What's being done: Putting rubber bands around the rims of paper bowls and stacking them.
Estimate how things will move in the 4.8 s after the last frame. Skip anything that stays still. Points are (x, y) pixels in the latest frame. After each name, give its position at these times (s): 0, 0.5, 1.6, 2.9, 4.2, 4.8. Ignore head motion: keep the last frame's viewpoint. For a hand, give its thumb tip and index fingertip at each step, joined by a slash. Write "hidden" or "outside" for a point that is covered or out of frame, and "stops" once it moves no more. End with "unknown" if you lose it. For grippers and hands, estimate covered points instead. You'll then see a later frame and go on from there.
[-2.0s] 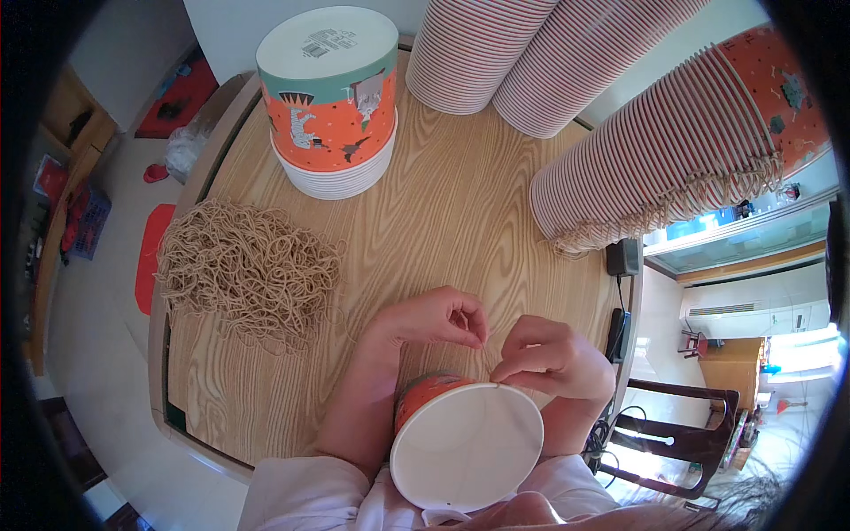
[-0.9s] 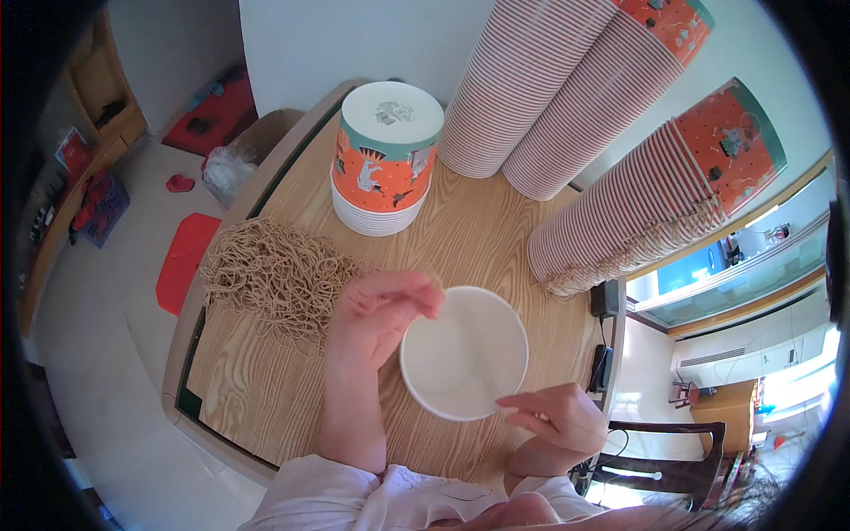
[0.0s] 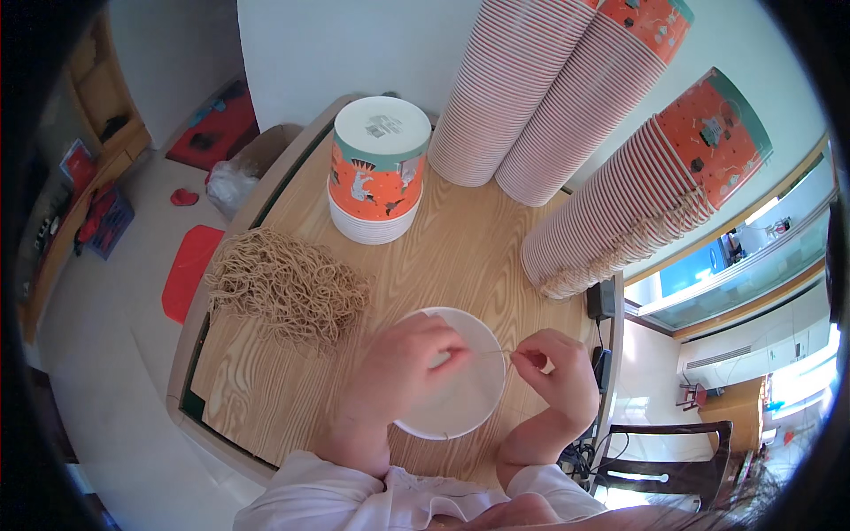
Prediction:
tan twine string: (489, 352) (471, 384) (456, 379) (461, 370) (458, 388) (453, 379)
left hand: (459, 350)/(456, 342) (479, 379)/(488, 344) (435, 332)/(448, 302) (462, 357)/(464, 339) (477, 363)/(474, 349) (481, 361)/(476, 349)
right hand: (513, 364)/(521, 357) (455, 413)/(461, 404) (516, 345)/(522, 336) (499, 356)/(505, 343) (488, 364)/(495, 348) (491, 353)/(498, 345)

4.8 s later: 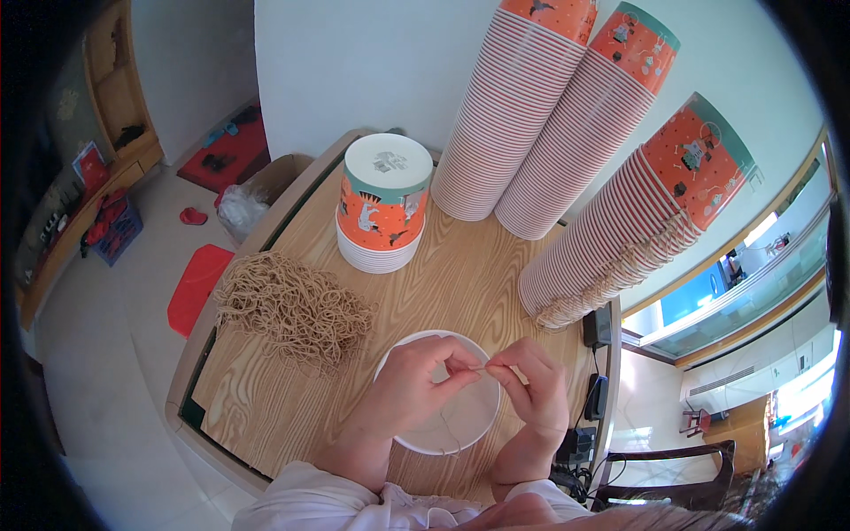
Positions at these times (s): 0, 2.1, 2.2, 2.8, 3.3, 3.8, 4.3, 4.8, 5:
orange paper bowl with white interior: (442, 397) (440, 362) (437, 366) (434, 374) (435, 374) (435, 376) (435, 369) (461, 352) (448, 359)
tan twine string: (452, 396) (436, 369) (432, 373) (438, 340) (440, 338) (438, 338) (454, 326) (489, 366) (479, 374)
left hand: (478, 379)/(474, 367) (447, 353)/(444, 347) (449, 352)/(445, 347) (450, 341)/(447, 337) (450, 335)/(447, 331) (449, 334)/(446, 330) (458, 336)/(456, 313) (475, 370)/(487, 357) (473, 363)/(483, 345)
right hand: (488, 372)/(494, 365) (494, 346)/(492, 327) (495, 347)/(492, 328) (491, 354)/(486, 330) (490, 355)/(485, 333) (486, 357)/(483, 333) (489, 366)/(490, 341) (495, 378)/(501, 356) (486, 383)/(498, 351)

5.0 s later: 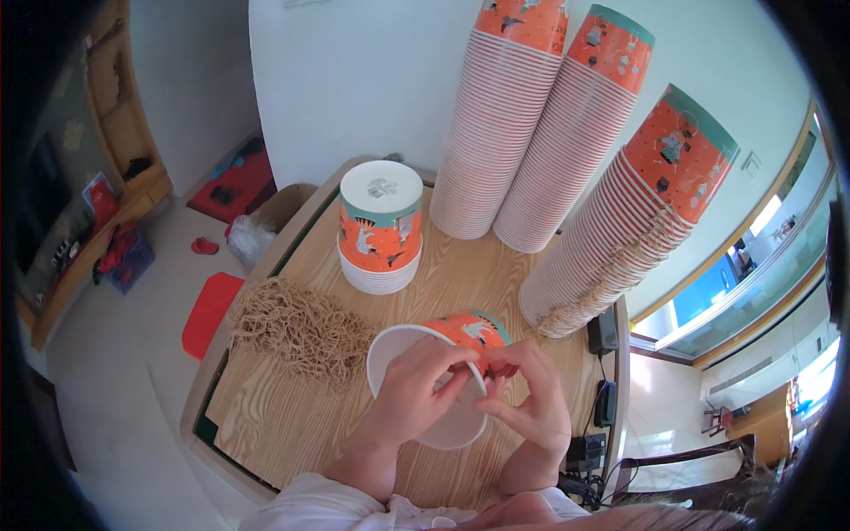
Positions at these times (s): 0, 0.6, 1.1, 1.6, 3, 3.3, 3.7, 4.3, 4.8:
orange paper bowl with white interior: (441, 370) (426, 389) (426, 389) (426, 389) (426, 389) (440, 398) (430, 383) stops
tan twine string: (471, 383) (445, 405) (472, 369) (475, 369) (451, 383) (436, 361) (451, 362) stops
left hand: (467, 373)/(472, 355) (466, 371)/(458, 354) (470, 376)/(467, 364) (478, 377)/(474, 364) (458, 364)/(455, 356) (448, 362)/(443, 356) (464, 362)/(458, 358) (460, 356)/(455, 351) (465, 360)/(462, 354)
right hand: (480, 392)/(488, 360) (488, 373)/(496, 345) (481, 373)/(485, 365) (478, 364)/(489, 371) (503, 352)/(506, 356) (478, 371)/(486, 359) (484, 361)/(492, 348) stops

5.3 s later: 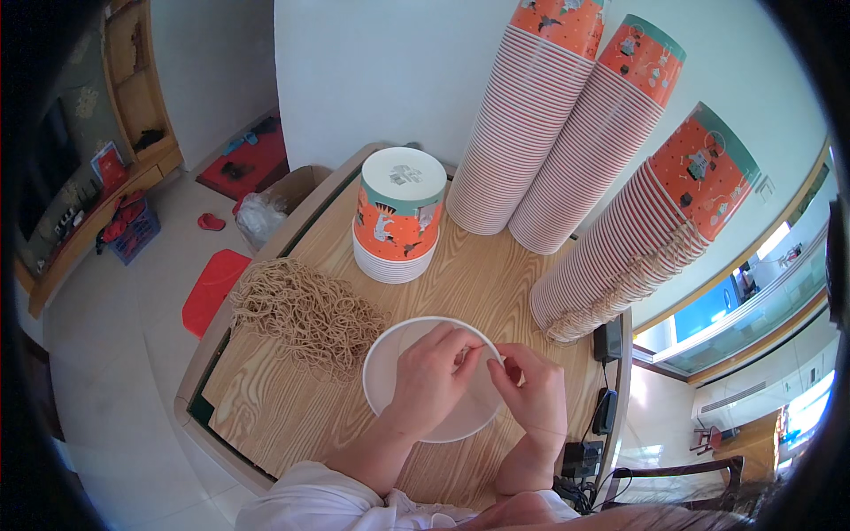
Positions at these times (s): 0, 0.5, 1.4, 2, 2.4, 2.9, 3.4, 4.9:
orange paper bowl with white interior: (438, 381) (442, 379) (486, 338) (457, 354) (466, 378) (462, 432) (459, 449) (465, 432)
tan twine string: (467, 350) hidden hidden (492, 365) (488, 366) (426, 432) (419, 449) (463, 430)
left hand: (476, 352)/(475, 346) (478, 354)/(478, 333) (471, 371)/(476, 355) (480, 373)/(491, 357) (468, 367)/(471, 349) (474, 384)/(468, 370) (466, 401)/(460, 385) (475, 384)/(481, 381)
right hand: (492, 366)/(498, 352) (495, 371)/(500, 357) (501, 379)/(510, 358) (500, 370)/(507, 362) (507, 365)/(513, 350) (491, 381)/(490, 373) (487, 392)/(485, 386) (484, 366)/(488, 367)

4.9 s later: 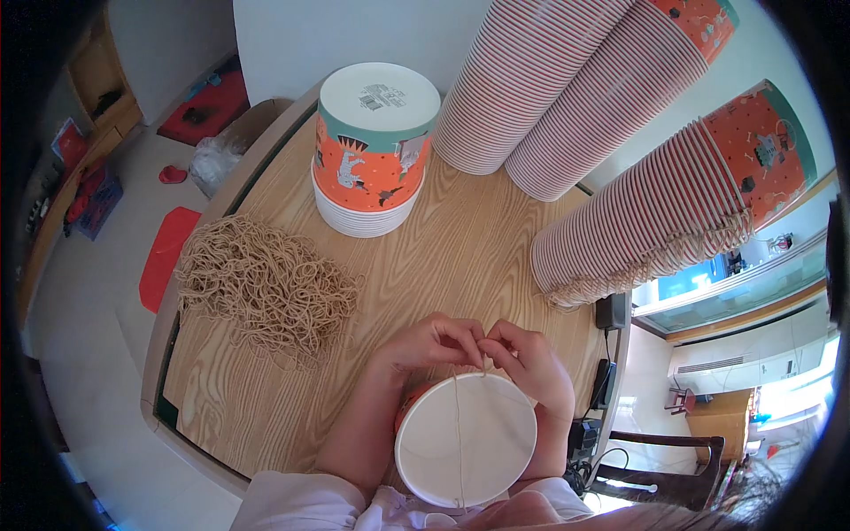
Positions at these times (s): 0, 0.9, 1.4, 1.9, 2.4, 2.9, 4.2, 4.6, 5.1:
left hand: (471, 368)/(479, 366) (469, 383)/(485, 379) (473, 372)/(479, 374) (481, 375)/(496, 368) (483, 361)/(484, 356) (482, 349)/(484, 351) (479, 357)/(487, 357) (482, 357)/(485, 354) (486, 346)/(489, 357)
right hand: (484, 348)/(487, 346) (501, 358)/(499, 353) (506, 351)/(506, 344) (500, 354)/(499, 343) (507, 355)/(508, 346) (508, 358)/(511, 349) (499, 365)/(505, 354) (506, 367)/(510, 357) (502, 371)/(501, 358)

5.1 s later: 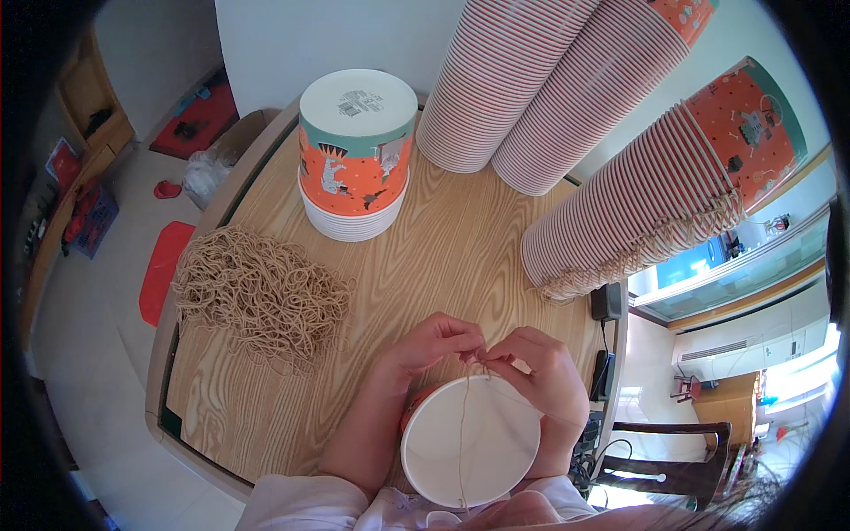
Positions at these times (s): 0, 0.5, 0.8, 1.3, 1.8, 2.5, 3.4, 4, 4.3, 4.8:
left hand: (478, 342)/(481, 354) (475, 361)/(483, 353) (475, 361)/(482, 354) (475, 358)/(479, 351) (470, 343)/(472, 341) (472, 369)/(480, 353) (471, 372)/(475, 359) (471, 370)/(475, 354) stops
right hand: (494, 367)/(492, 355) (493, 363)/(500, 356) (498, 360)/(499, 345) (496, 358)/(498, 348) (499, 382)/(487, 372) (497, 360)/(491, 351) (478, 381)/(478, 376) (476, 374)/(482, 360) stops

